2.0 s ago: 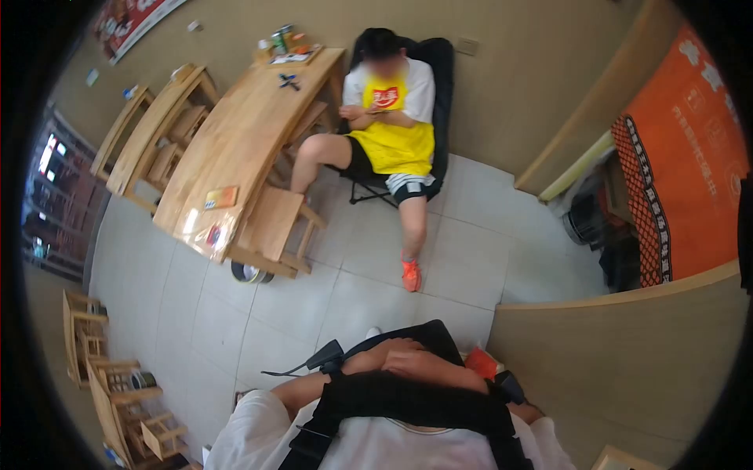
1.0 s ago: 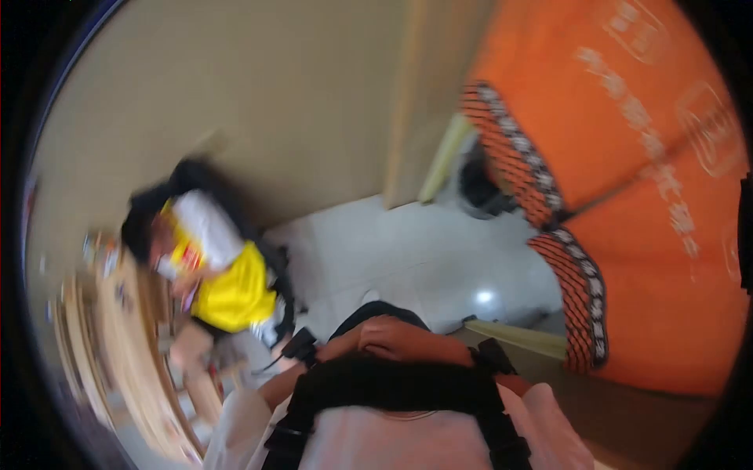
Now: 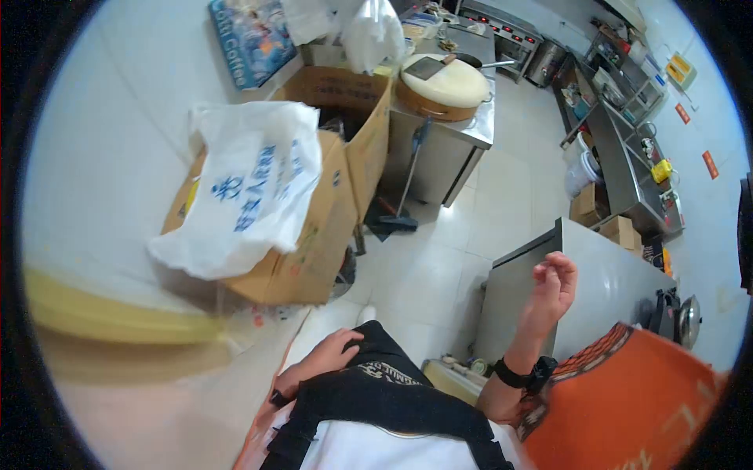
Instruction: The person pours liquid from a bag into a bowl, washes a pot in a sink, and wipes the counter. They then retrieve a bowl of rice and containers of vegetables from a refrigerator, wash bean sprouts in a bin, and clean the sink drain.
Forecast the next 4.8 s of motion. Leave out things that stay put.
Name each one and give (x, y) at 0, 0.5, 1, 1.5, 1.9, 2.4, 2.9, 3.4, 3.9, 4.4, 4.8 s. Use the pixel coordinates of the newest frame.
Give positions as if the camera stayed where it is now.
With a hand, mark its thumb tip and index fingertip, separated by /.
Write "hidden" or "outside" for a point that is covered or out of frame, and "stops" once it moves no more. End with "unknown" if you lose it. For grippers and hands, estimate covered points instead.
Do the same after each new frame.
orange split door curtain: (618, 405) hidden hidden hidden hidden hidden hidden outside stops
clear plastic bag: hidden hidden (478, 28) (478, 28) (478, 28) (478, 28) (478, 28) (477, 27) (491, 4) (476, 15) (469, 19)
left hand: (358, 348)/(361, 336) (433, 211)/(431, 207) (508, 151)/(505, 150) (511, 114)/(507, 115) (534, 86)/(531, 85) (537, 69)/(537, 67) (522, 42)/(520, 42) (512, 36)/(511, 37) (487, 14)/(480, 15) (472, 13)/(470, 14) (473, 16)/(472, 18)
right hand: (555, 267)/(558, 259) (531, 256)/(530, 255) (552, 223)/(551, 228) (564, 183)/(563, 188) (573, 178)/(573, 181) (522, 73)/(520, 71) (514, 48)/(513, 49) (481, 29)/(480, 29) (495, 5)/(487, 6) (466, 18)/(465, 19) (445, 21)/(447, 23)

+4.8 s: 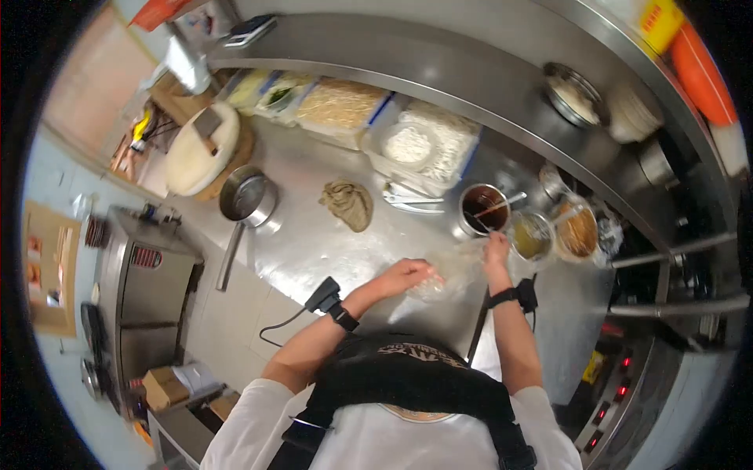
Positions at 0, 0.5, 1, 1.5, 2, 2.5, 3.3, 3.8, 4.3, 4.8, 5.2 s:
clear plastic bag: (453, 273) (440, 303) (422, 322) (428, 293) (435, 278) (442, 272) (510, 181) (519, 183) stops
steel bowl of dark sauce with spoon: (484, 208) (454, 248) (431, 275) (431, 275) (431, 275) (439, 272) (513, 181) (521, 182) stops
metal gripper tongs: (412, 200) (412, 200) (412, 200) (412, 200) (412, 200) (412, 200) (412, 200) (412, 200) (403, 243) (448, 296) hidden
long-handled steel saucepan: (248, 195) (248, 195) (248, 195) (248, 195) (248, 195) (248, 195) (248, 195) (248, 195) (248, 195) (247, 198) (196, 266)
left hand: (432, 271)/(440, 274) (415, 312)/(415, 320) (405, 323)/(414, 317) (413, 271)/(418, 271) (419, 247)/(420, 244) (405, 280)/(410, 270) (371, 292)/(374, 292) (356, 271)/(361, 262) (230, 260)/(226, 247) (243, 249)/(250, 250) (222, 352)/(217, 342)
right hand: (492, 229)/(490, 235) (470, 269)/(469, 274) (445, 325)/(443, 327) (478, 281)/(472, 280) (472, 269)/(470, 270) (442, 296)/(435, 298) (509, 196)/(504, 191) (433, 220)/(434, 208) (407, 260)/(416, 251) (411, 281)/(415, 268) (299, 265)/(294, 262)

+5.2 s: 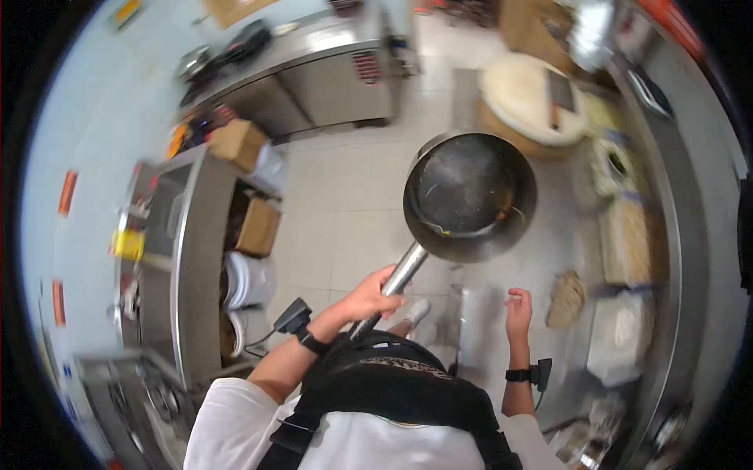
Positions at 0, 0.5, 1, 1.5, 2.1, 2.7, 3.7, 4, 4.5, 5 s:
long-handled steel saucepan: (469, 196) (243, 228) (171, 291) (157, 318) (147, 332) (139, 333) (139, 328) (138, 325) stops
steel wool scrubber: hidden (137, 269) (137, 269) (137, 269) (137, 269) (137, 269) (137, 269) (137, 269) (134, 271) (126, 309)
left hand: (406, 300)/(409, 283) (232, 326)/(232, 314) (173, 341)/(174, 338) (152, 346)/(154, 345) (147, 369)/(149, 367) (142, 362)/(146, 361) (132, 346)/(136, 345) (130, 341)/(135, 340) (132, 334)/(136, 335) (137, 333)/(139, 334)
right hand: (510, 301)/(511, 294) (339, 280)/(337, 277) (217, 276)/(216, 278) (151, 280)/(151, 278) (138, 339)/(136, 337) (119, 327)/(118, 325) (113, 294)/(111, 292) (128, 307)/(126, 299) (134, 281)/(132, 277) (132, 305)/(131, 304)

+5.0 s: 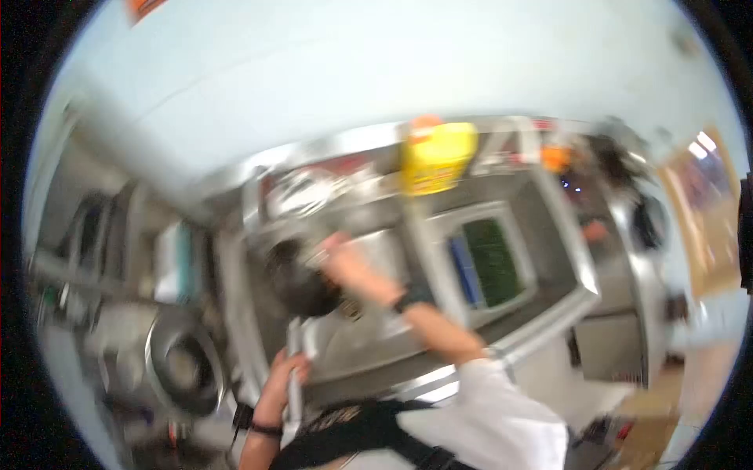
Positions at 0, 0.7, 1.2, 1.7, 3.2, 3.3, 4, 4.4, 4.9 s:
long-handled steel saucepan: (305, 276) (304, 294) (292, 294) (273, 276) (293, 291) (299, 295) (288, 284) (275, 277) (270, 296)
steel wool scrubber: (315, 255) (281, 274) (258, 279) (272, 319) (272, 319) (272, 319) (272, 319) hidden hidden
left hand: (305, 358)/(302, 357) (293, 370)/(299, 374) (280, 367)/(287, 370) (283, 358)/(278, 351) (290, 366)/(288, 357) (294, 370)/(293, 361) (286, 351)/(291, 352) (269, 337)/(275, 352) (268, 355)/(275, 370)
right hand: (331, 262)/(328, 249) (275, 285)/(277, 276) (278, 280)/(270, 274) (304, 265)/(312, 268) (327, 316)/(320, 309) (331, 293)/(323, 288) (339, 283)/(327, 278) (288, 321)/(267, 309) (271, 316)/(254, 305)

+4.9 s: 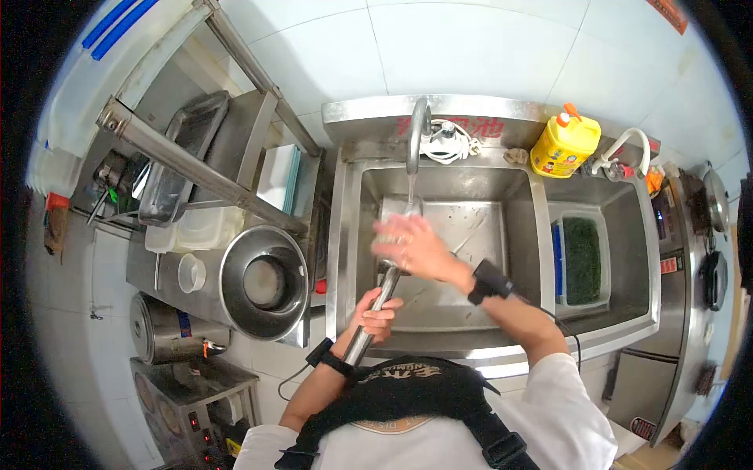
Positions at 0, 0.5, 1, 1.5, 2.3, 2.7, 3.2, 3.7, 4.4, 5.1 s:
long-handled steel saucepan: (401, 231) (422, 239) (405, 217) (430, 248) (416, 243) (412, 218) (422, 220) (419, 228) (424, 240) (427, 228)
steel wool scrubber: hidden hidden hidden (427, 209) hidden hidden hidden (428, 240) (407, 229) (404, 250)
left hand: (380, 290)/(383, 308) (381, 312)/(382, 329) (398, 312)/(387, 324) (407, 337)/(404, 331) (398, 333)/(394, 323) (399, 307)/(388, 297) (408, 335)/(411, 332) (395, 331)/(390, 326) (399, 334)/(395, 329) (398, 337)/(395, 331)
right hand: (396, 251)/(382, 237) (433, 237)/(427, 218) (419, 248)/(421, 228) (430, 220)/(426, 206) (440, 210)/(426, 218) (431, 249)/(404, 251) (410, 265)/(404, 275) (431, 249)/(434, 252) (412, 231)/(404, 228) (412, 259)/(403, 253)

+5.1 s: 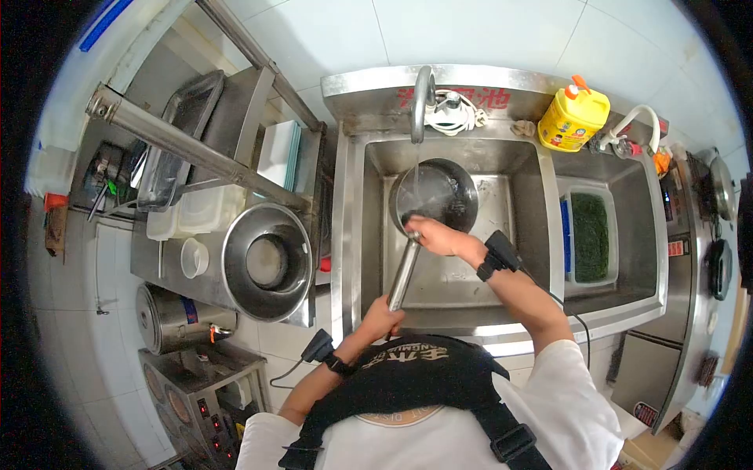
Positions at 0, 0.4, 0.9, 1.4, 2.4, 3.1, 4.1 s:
long-handled steel saucepan: (433, 200) (440, 213) (436, 199) (425, 197) (426, 214) (435, 221) (427, 196)
steel wool scrubber: (411, 222) hidden hidden hidden hidden hidden (413, 258)
left hand: (405, 315)/(402, 308) (405, 316)/(400, 310) (393, 302)/(384, 287) (404, 299)/(392, 309) (387, 313)/(380, 297) (385, 315)/(380, 298) (415, 307)/(414, 309)
right hand: (418, 233)/(409, 227) (442, 202)/(441, 198) (407, 201)/(407, 198) (442, 219)/(437, 226) (411, 239)/(403, 223) (439, 181)/(435, 180) (415, 245)/(407, 251)

